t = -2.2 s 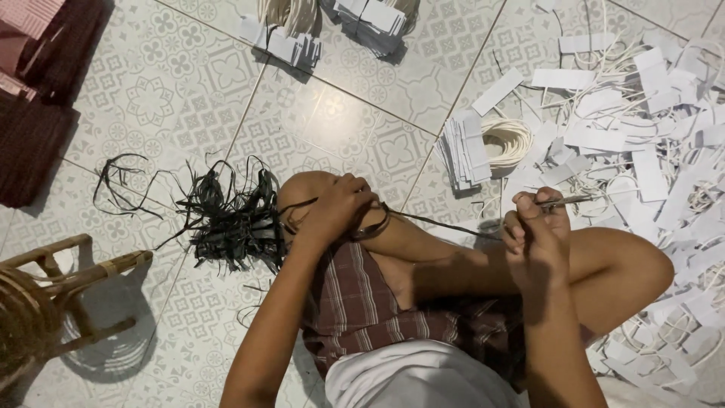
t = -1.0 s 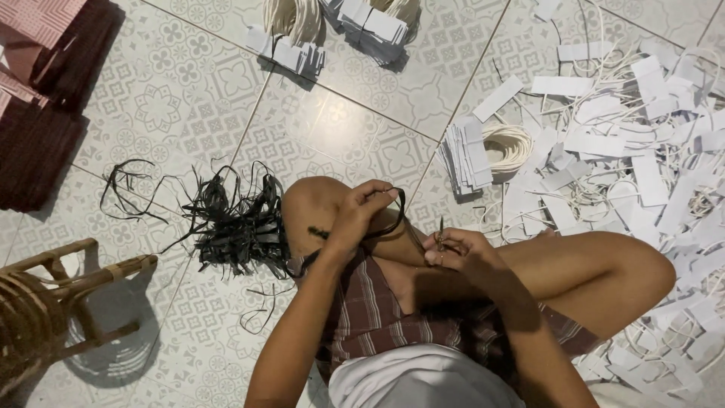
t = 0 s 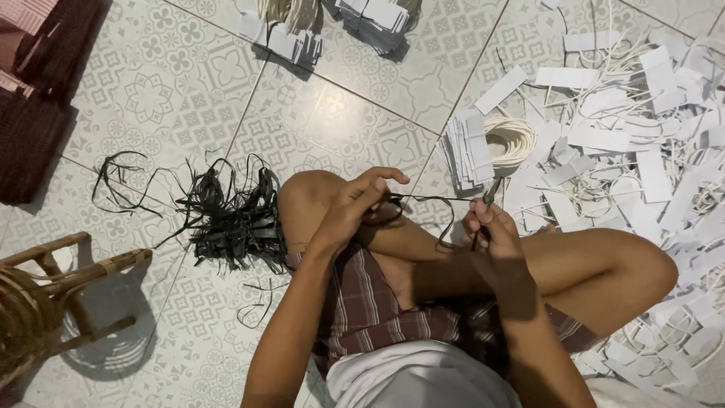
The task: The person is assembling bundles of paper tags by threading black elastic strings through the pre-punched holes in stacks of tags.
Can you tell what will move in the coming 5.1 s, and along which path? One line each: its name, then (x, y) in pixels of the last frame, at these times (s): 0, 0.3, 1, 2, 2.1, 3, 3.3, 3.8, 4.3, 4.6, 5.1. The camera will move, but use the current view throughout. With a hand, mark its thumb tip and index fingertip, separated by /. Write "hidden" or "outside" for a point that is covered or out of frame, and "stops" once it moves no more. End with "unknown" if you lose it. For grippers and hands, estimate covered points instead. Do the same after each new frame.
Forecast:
small metal scissors: (491, 197) (504, 196) (478, 190) hidden hidden hidden hidden hidden hidden (438, 199) (438, 199)
long black string: (421, 198) (420, 190) (394, 159) (401, 204) (401, 210) (400, 208) (400, 207) (407, 207) (412, 199) (406, 193) (386, 202)
left hand: (383, 178)/(387, 202) (382, 165)/(392, 186) (326, 143)/(334, 171) (390, 195)/(395, 203) (391, 201)/(396, 205) (386, 184)/(390, 175) (390, 192)/(397, 187) (407, 209)/(410, 202) (393, 198)/(393, 189) (362, 191)/(362, 188) (332, 177)/(331, 172)
right hand: (481, 202)/(474, 207) (496, 201)/(489, 208) (457, 201)/(463, 178) (413, 217)/(413, 200) (413, 218)/(418, 203) (439, 202)/(430, 195) (421, 211)/(419, 190) (415, 218)/(419, 188) (456, 182)/(472, 176) (499, 164)/(514, 161) (454, 209)/(462, 184)

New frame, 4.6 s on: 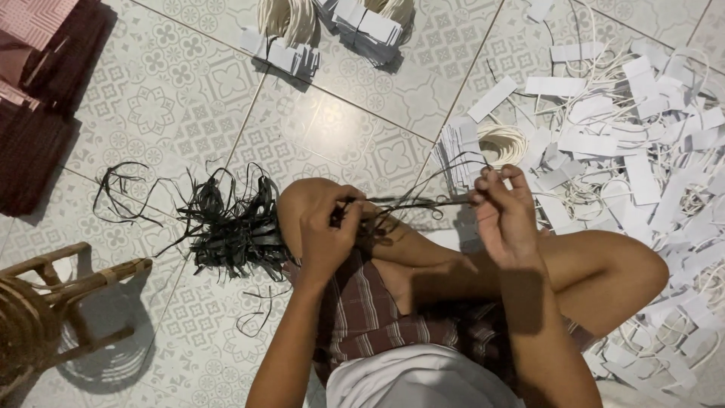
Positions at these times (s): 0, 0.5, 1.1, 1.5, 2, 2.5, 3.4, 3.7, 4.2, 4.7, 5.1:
long black string: (402, 203) (383, 212) (393, 203) (387, 201) (329, 187) (364, 215) (357, 194) (362, 184) (401, 207) (367, 208) (342, 209)
left hand: (359, 201)/(359, 198) (330, 188)/(329, 183) (339, 190)/(340, 188) (299, 184)/(298, 177) (147, 182)/(124, 175) (301, 198)/(299, 182) (288, 225)/(289, 227) (334, 217)/(322, 191) (411, 216)/(407, 209) (250, 187)/(252, 188) (178, 224)/(179, 228)
right hand: (490, 175)/(505, 172) (449, 219)/(456, 195) (505, 177)/(515, 165) (555, 173)/(560, 156) (506, 177)/(509, 165) (496, 174)/(497, 165) (456, 139)/(456, 132) (432, 162)/(432, 149) (426, 204)/(436, 172) (506, 169)/(514, 155) (490, 135)/(498, 123)

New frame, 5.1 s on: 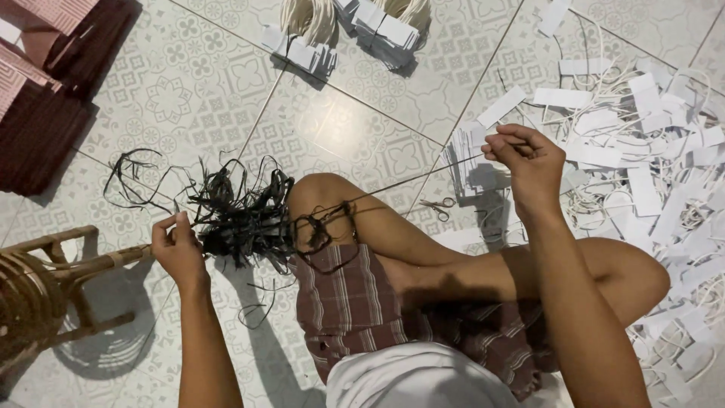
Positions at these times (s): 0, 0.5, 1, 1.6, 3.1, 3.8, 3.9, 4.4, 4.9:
long black string: (346, 206) (350, 215) (359, 178) (328, 166) (361, 125) (361, 116) (357, 123) (340, 133) (343, 134)
stack of white paper tags with cord loops: (478, 158) (478, 158) (478, 158) (478, 158) (478, 158) (478, 158) (478, 158) (479, 166) (474, 173)
left hand: (180, 215)/(180, 219) (294, 198)/(263, 171) (299, 219)/(294, 220) (310, 172)/(310, 173) (315, 157)/(306, 160) (321, 152)/(311, 136) (306, 165)/(296, 150) (287, 197)/(278, 156) (275, 194)/(275, 155)
right hand: (494, 140)/(502, 128) (442, 158)/(494, 86) (469, 80)/(460, 74) (345, 163)/(337, 121) (475, 98)/(476, 82) (512, 138)/(527, 125) (506, 140)/(518, 127) (489, 161)/(500, 146) (488, 173)/(497, 155)

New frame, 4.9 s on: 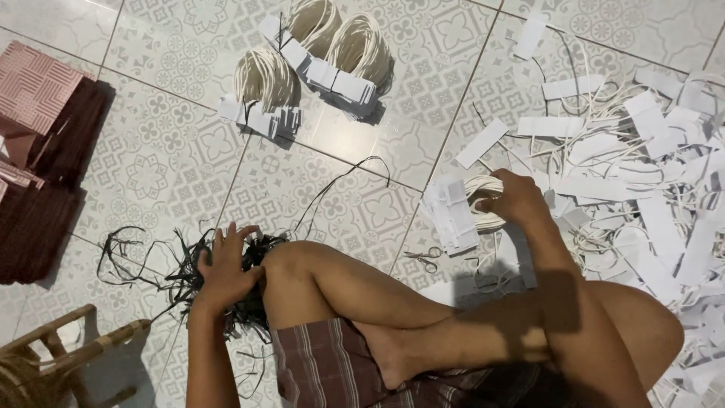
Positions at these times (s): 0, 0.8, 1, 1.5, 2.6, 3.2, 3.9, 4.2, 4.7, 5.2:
stack of white paper tags with cord loops: (464, 211) (460, 209) (461, 209) (417, 203) (339, 175) (345, 177) (345, 177) (355, 182) (406, 211) (413, 208)
left hand: (259, 265)/(256, 225) (458, 205)/(408, 201) (461, 204)/(411, 201) (422, 207)/(379, 164) (340, 173)/(315, 167) (342, 172)/(315, 163) (343, 172)/(316, 162) (354, 180)/(329, 166) (404, 202)/(383, 184) (405, 204)/(386, 186)
right hand: (484, 205)/(493, 181) (476, 197)/(484, 189) (475, 194)/(485, 185) (451, 194)/(448, 171) (365, 166)/(362, 162) (377, 160)/(380, 168) (370, 161)/(374, 168) (383, 178)/(386, 181) (429, 218)/(431, 208) (428, 213)/(423, 209)

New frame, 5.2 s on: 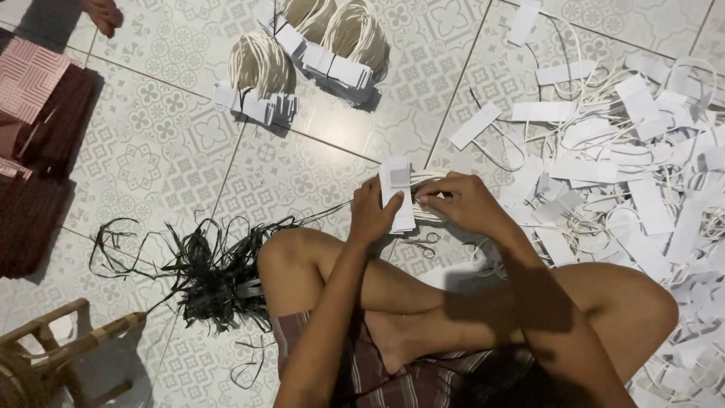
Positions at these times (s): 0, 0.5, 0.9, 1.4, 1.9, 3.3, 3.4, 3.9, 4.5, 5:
long black string: (328, 212) (330, 210) (330, 211) (347, 215) (349, 217) (363, 207) (363, 208) (363, 197) (340, 197) (327, 185)
left hand: (402, 193)/(384, 177) (400, 193)/(382, 176) (399, 192)/(379, 172) (398, 200)/(377, 176) (399, 200)/(379, 179) (345, 203)/(350, 214) (343, 201)/(348, 212) (338, 194)/(347, 193) (273, 195)/(278, 186) (339, 192)/(327, 164)
right hand: (425, 201)/(420, 197) (426, 195)/(417, 192) (402, 196)/(394, 197) (398, 192)/(394, 198) (392, 190)/(389, 198) (399, 195)/(394, 190) (398, 194)/(395, 189) (407, 189)/(400, 182) (444, 171)/(443, 166) (412, 181)/(408, 176)

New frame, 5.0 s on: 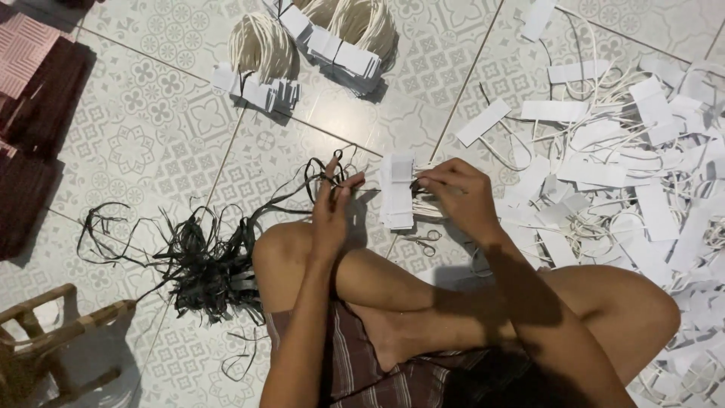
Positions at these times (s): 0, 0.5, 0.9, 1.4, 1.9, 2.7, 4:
long black string: (334, 179) (333, 175) (341, 180) (355, 179) (342, 173) (392, 197) (396, 220)
left hand: (347, 188)/(336, 159) (360, 192)/(348, 162) (379, 204)/(364, 169) (389, 200)/(390, 167) (380, 206)/(366, 179) (393, 214)/(390, 197) (403, 201)/(407, 193)
right hand: (424, 181)/(421, 175) (405, 189)/(402, 185) (400, 186)/(397, 181) (393, 203)/(387, 204) (402, 213)/(399, 210) (411, 212)/(408, 210) (422, 199)/(422, 193)

